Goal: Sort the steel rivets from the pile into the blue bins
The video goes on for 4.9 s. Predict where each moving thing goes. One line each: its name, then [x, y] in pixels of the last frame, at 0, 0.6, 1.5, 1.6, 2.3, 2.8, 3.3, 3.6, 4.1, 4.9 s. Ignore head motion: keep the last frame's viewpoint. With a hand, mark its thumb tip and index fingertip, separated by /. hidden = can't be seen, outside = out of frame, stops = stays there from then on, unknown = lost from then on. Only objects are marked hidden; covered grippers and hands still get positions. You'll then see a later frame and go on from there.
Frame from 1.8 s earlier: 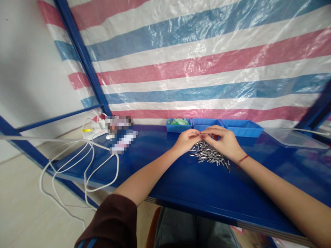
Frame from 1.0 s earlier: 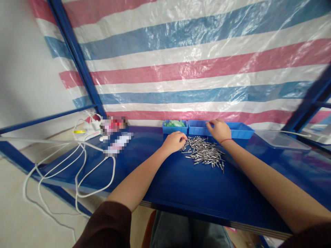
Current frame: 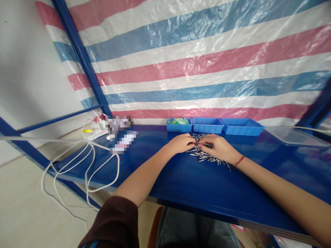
steel rivet: hidden [200, 137] [204, 126] [205, 120] hidden hidden hidden hidden hidden hidden
left hand: [195, 146]/[197, 146] [202, 140]/[202, 142] [195, 136]/[195, 132] [189, 136]/[192, 135] [196, 144]/[195, 145] [193, 143]/[193, 143] [194, 142]/[193, 143] [196, 139]/[197, 140] [199, 133]/[201, 131] [205, 138]/[204, 138]
right hand: [199, 145]/[199, 147] [202, 137]/[200, 137] [207, 127]/[205, 132] [207, 122]/[206, 126] [208, 137]/[205, 139] [206, 139]/[203, 142] [204, 141]/[201, 144] [203, 140]/[200, 140] [203, 135]/[202, 136] [204, 135]/[203, 136]

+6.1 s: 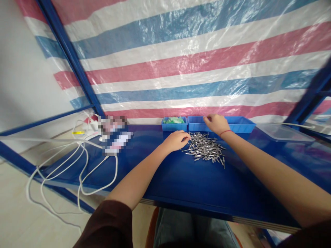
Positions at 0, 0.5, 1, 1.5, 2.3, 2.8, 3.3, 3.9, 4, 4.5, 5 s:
left hand: [188, 139]/[191, 140] [197, 145]/[198, 146] [199, 147]/[197, 146] [199, 136]/[198, 137] [198, 131]/[198, 129] [199, 130]/[199, 129] [198, 131]/[200, 133] [190, 140]/[194, 139] [195, 142]/[197, 141] [197, 143]/[196, 143] [197, 144]/[196, 143]
right hand: [204, 118]/[205, 121] [204, 132]/[202, 134] [203, 133]/[201, 135] [203, 134]/[200, 136] [199, 132]/[199, 132] [199, 131]/[198, 137] [204, 134]/[204, 137] [204, 121]/[205, 120] [203, 127]/[202, 126] [201, 136]/[198, 138] [201, 137]/[198, 140]

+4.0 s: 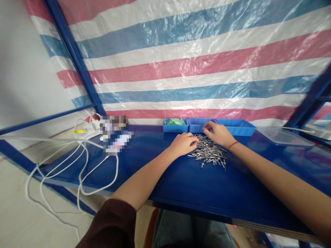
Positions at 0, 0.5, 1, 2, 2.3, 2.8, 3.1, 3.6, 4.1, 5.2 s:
left hand: [196, 144]/[198, 143] [198, 145]/[198, 145] [198, 146]/[197, 146] [198, 146]/[197, 146] [197, 145]/[196, 146] [196, 145]/[194, 146] [196, 146]/[195, 147] [196, 145]/[194, 147] [200, 136]/[200, 135] [196, 133]/[198, 132]
right hand: [204, 129]/[203, 128] [202, 138]/[200, 140] [202, 139]/[199, 142] [200, 145]/[199, 148] [198, 147]/[198, 149] [197, 147]/[199, 149] [198, 147]/[199, 149] [199, 143]/[199, 145] [199, 136]/[199, 138] [201, 134]/[199, 133]

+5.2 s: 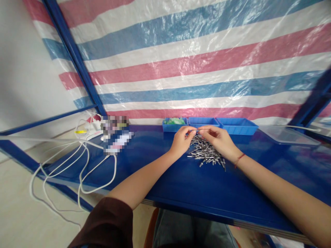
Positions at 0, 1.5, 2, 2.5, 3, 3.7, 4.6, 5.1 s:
left hand: [195, 132]/[197, 131] [195, 143]/[195, 144] [195, 144]/[195, 144] [199, 138]/[199, 138] [202, 136]/[201, 134] [201, 131]/[200, 130] [192, 139]/[195, 140] [198, 145]/[198, 144]
right hand: [199, 133]/[198, 131] [203, 136]/[201, 137] [202, 137]/[199, 138] [200, 137]/[198, 140] [200, 133]/[202, 140] [202, 130]/[201, 130] [202, 118]/[208, 121] [207, 134]/[207, 134]

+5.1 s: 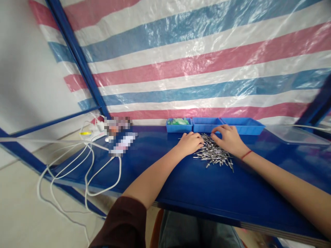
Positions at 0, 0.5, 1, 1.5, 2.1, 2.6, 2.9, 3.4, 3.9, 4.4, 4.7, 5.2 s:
steel rivet: hidden hidden [204, 134] [204, 135] [205, 134] [211, 124] hidden hidden hidden hidden hidden hidden
left hand: [203, 146]/[203, 145] [204, 140]/[202, 141] [204, 133]/[205, 136] [207, 139]/[206, 140] [205, 136]/[204, 136] [201, 132]/[201, 134] [197, 134]/[199, 135] [203, 146]/[206, 146] [203, 149]/[206, 150] [208, 146]/[208, 146] [199, 131]/[200, 133] [202, 131]/[202, 131]
right hand: [212, 135]/[212, 135] [207, 137]/[205, 138] [205, 134]/[203, 138] [205, 135]/[202, 136] [210, 137]/[205, 135] [212, 127]/[209, 130] [212, 114]/[211, 116] [217, 131]/[215, 129] [211, 133]/[211, 124] [210, 134]/[207, 131] [199, 136]/[196, 138] [201, 133]/[200, 141]

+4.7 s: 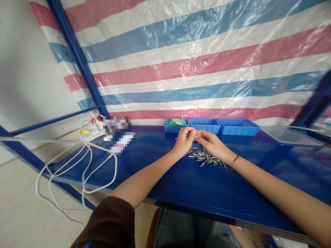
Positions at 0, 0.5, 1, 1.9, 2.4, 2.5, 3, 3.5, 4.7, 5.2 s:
left hand: [195, 131]/[196, 133] [197, 131]/[198, 131] [197, 135]/[199, 138] [196, 144]/[200, 142] [198, 147]/[202, 148] [199, 149]/[200, 151] [198, 148]/[198, 150] [195, 147]/[194, 151] [195, 147]/[193, 148] [196, 142]/[193, 143]
right hand: [195, 136]/[192, 138] [196, 133]/[195, 141] [198, 132]/[201, 136] [214, 128]/[213, 125] [210, 138]/[206, 135] [209, 140]/[205, 136] [208, 140]/[204, 138] [207, 142]/[203, 139] stops

